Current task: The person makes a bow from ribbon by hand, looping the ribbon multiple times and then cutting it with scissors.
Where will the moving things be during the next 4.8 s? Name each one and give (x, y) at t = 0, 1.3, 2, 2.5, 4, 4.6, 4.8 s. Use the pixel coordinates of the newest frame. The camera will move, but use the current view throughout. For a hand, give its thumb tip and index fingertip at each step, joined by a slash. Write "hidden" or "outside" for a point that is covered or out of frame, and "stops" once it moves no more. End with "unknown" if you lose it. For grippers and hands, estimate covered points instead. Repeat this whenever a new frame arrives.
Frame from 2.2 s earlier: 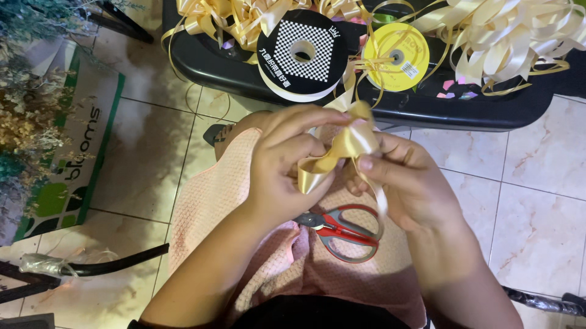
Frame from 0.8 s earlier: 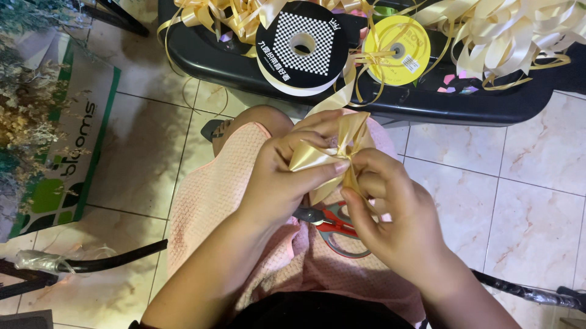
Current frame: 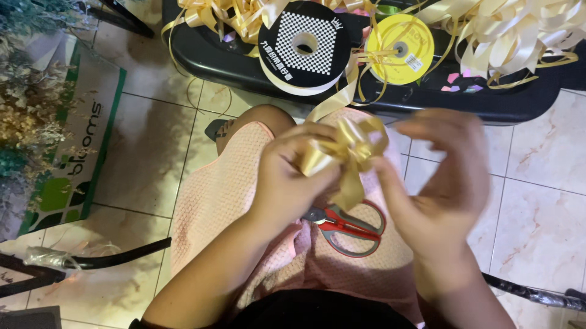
gold satin ribbon bow: (348, 155) (323, 122) (338, 134) (343, 131) (355, 139) (324, 104) (338, 113)
left hand: (346, 164)/(344, 152) (321, 131)/(315, 121) (336, 140)/(329, 137) (342, 142)/(340, 134) (349, 147)/(347, 135) (322, 112)/(320, 111) (336, 124)/(333, 121)
right hand: (373, 152)/(389, 139) (338, 183)/(341, 178) (347, 167)/(339, 168) (350, 162)/(345, 161) (358, 160)/(365, 166) (357, 181)/(356, 188) (354, 161)/(357, 160)

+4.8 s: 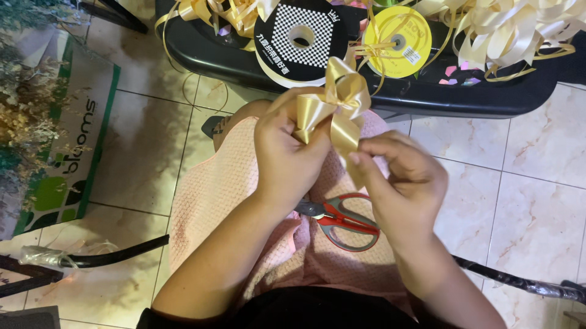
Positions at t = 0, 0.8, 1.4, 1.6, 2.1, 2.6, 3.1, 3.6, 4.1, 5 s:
gold satin ribbon bow: (337, 104) (346, 117) (348, 117) (330, 101) (337, 108) (333, 104) (340, 114) (339, 119) (340, 132) (344, 139)
left hand: (335, 116)/(332, 113) (343, 129)/(342, 119) (348, 128)/(344, 120) (327, 112)/(319, 122) (335, 119)/(329, 123) (331, 116)/(324, 106) (340, 128)/(335, 122) (340, 132)/(340, 124) (340, 145)/(336, 134) (347, 154)/(345, 141)
right hand: (354, 153)/(356, 152) (358, 128)/(366, 126) (359, 132)/(366, 125) (362, 155)/(364, 149) (355, 135)/(370, 127) (344, 157)/(351, 133) (349, 134)/(374, 120) (350, 132)/(360, 128) (345, 147)/(357, 143) (342, 165)/(363, 153)

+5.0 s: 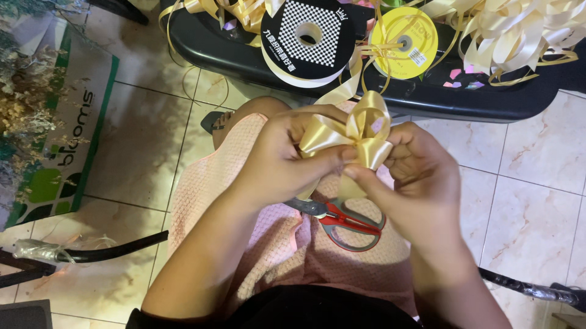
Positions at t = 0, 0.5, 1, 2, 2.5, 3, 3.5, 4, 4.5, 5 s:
gold satin ribbon bow: (353, 141) (356, 173) (351, 178) (351, 169) (348, 164) (345, 167) (348, 178) (356, 160) (357, 161) (359, 156)
left hand: (357, 156)/(356, 143) (342, 182)/(346, 181) (336, 181)/(347, 180) (335, 175)/(333, 173) (336, 173)/(338, 168) (336, 171)/(345, 163) (342, 174)/(340, 172) (310, 170)/(331, 142) (353, 168)/(347, 160) (341, 165)/(345, 157)
right hand: (349, 167)/(371, 155) (397, 164)/(395, 152) (357, 182)/(359, 172) (348, 169)/(351, 163) (339, 180)/(344, 158) (341, 173)/(349, 159) (349, 182)/(353, 169) (363, 169)/(360, 154) (360, 172)/(365, 159) (355, 168)/(368, 163)

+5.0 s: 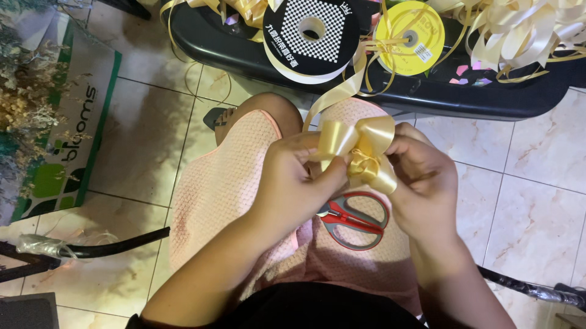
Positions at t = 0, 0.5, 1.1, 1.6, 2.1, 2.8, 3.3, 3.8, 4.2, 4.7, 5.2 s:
gold satin ribbon bow: (361, 154) (358, 162) (363, 173) (368, 183) (356, 166) (332, 161) (323, 181) (305, 168) (304, 164) (326, 202) (293, 164)
thin gold ribbon strip: hidden hidden hidden hidden hidden hidden hidden (382, 71) (406, 84) (386, 195) (388, 171)
left hand: (343, 163)/(346, 155) (358, 178)/(353, 168) (357, 185)/(353, 177) (361, 195)/(342, 205) (357, 182)/(352, 177) (335, 172)/(328, 168) (323, 190)/(328, 181) (306, 176)/(309, 168) (304, 172)/(308, 161) (327, 205)/(336, 180) (286, 177)/(293, 161)
right hand: (357, 166)/(370, 161) (363, 160)/(363, 153) (368, 192)/(380, 181) (375, 196)/(382, 195) (366, 169)/(367, 171) (357, 178)/(352, 168) (383, 167)/(359, 174) (364, 116)/(357, 98) (425, 110)/(412, 97) (434, 203)/(417, 200) (456, 182)/(442, 186)

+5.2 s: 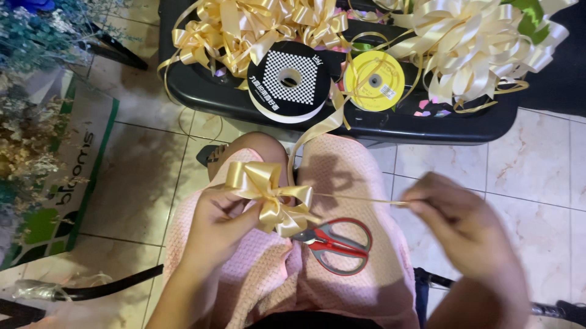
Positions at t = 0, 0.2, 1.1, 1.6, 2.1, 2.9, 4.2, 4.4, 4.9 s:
gold satin ribbon bow: (273, 196) (279, 200) (306, 212) (302, 208) (305, 197) (316, 178) (326, 175) (326, 175) (335, 177)
thin gold ribbon strip: (355, 198) (396, 212) (325, 213) (320, 215) (316, 211) (323, 187) (328, 184) (324, 187) (319, 197)
left hand: (267, 208)/(273, 194) (277, 210)/(281, 197) (308, 220)/(313, 209) (309, 216)/(314, 208) (312, 211)/(312, 206) (324, 185)/(322, 182) (332, 187)/(335, 182) (328, 188)/(331, 177) (334, 201)/(330, 199)
right hand: (412, 205)/(402, 209) (502, 231)/(487, 222) (342, 229)/(341, 209) (335, 225)/(335, 223) (322, 224)/(319, 211) (316, 209)/(319, 206) (348, 196)/(347, 192) (345, 193)/(339, 195) (333, 189)/(324, 197)

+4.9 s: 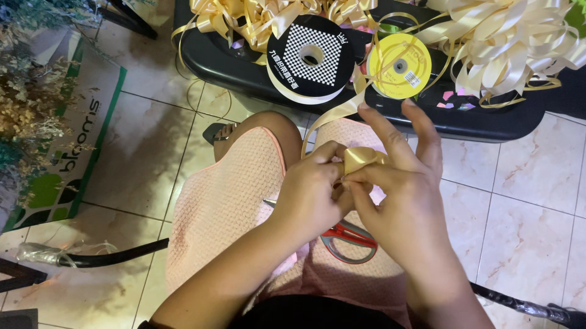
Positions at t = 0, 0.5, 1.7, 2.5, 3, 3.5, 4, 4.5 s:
gold satin ribbon bow: (359, 163) (359, 160) (358, 168) (335, 165) (316, 150) (311, 145) (343, 160) (341, 160)
thin gold ribbon strip: (341, 183) (315, 148) (349, 179) (348, 174) (373, 158) (328, 161) (346, 174) (344, 173)
left hand: (354, 188)/(349, 185) (347, 181)/(342, 184) (356, 186)/(358, 181) (335, 189)/(333, 176) (319, 170)/(318, 157) (328, 171)/(326, 150) (331, 176)/(332, 185) (334, 174)/(340, 171)
right hand: (358, 175)/(347, 183) (366, 177)/(375, 177) (392, 170)/(395, 137) (376, 156)/(375, 156) (383, 158)/(379, 156) (375, 158)/(372, 156) (391, 178)/(375, 139) (380, 181)/(376, 172)

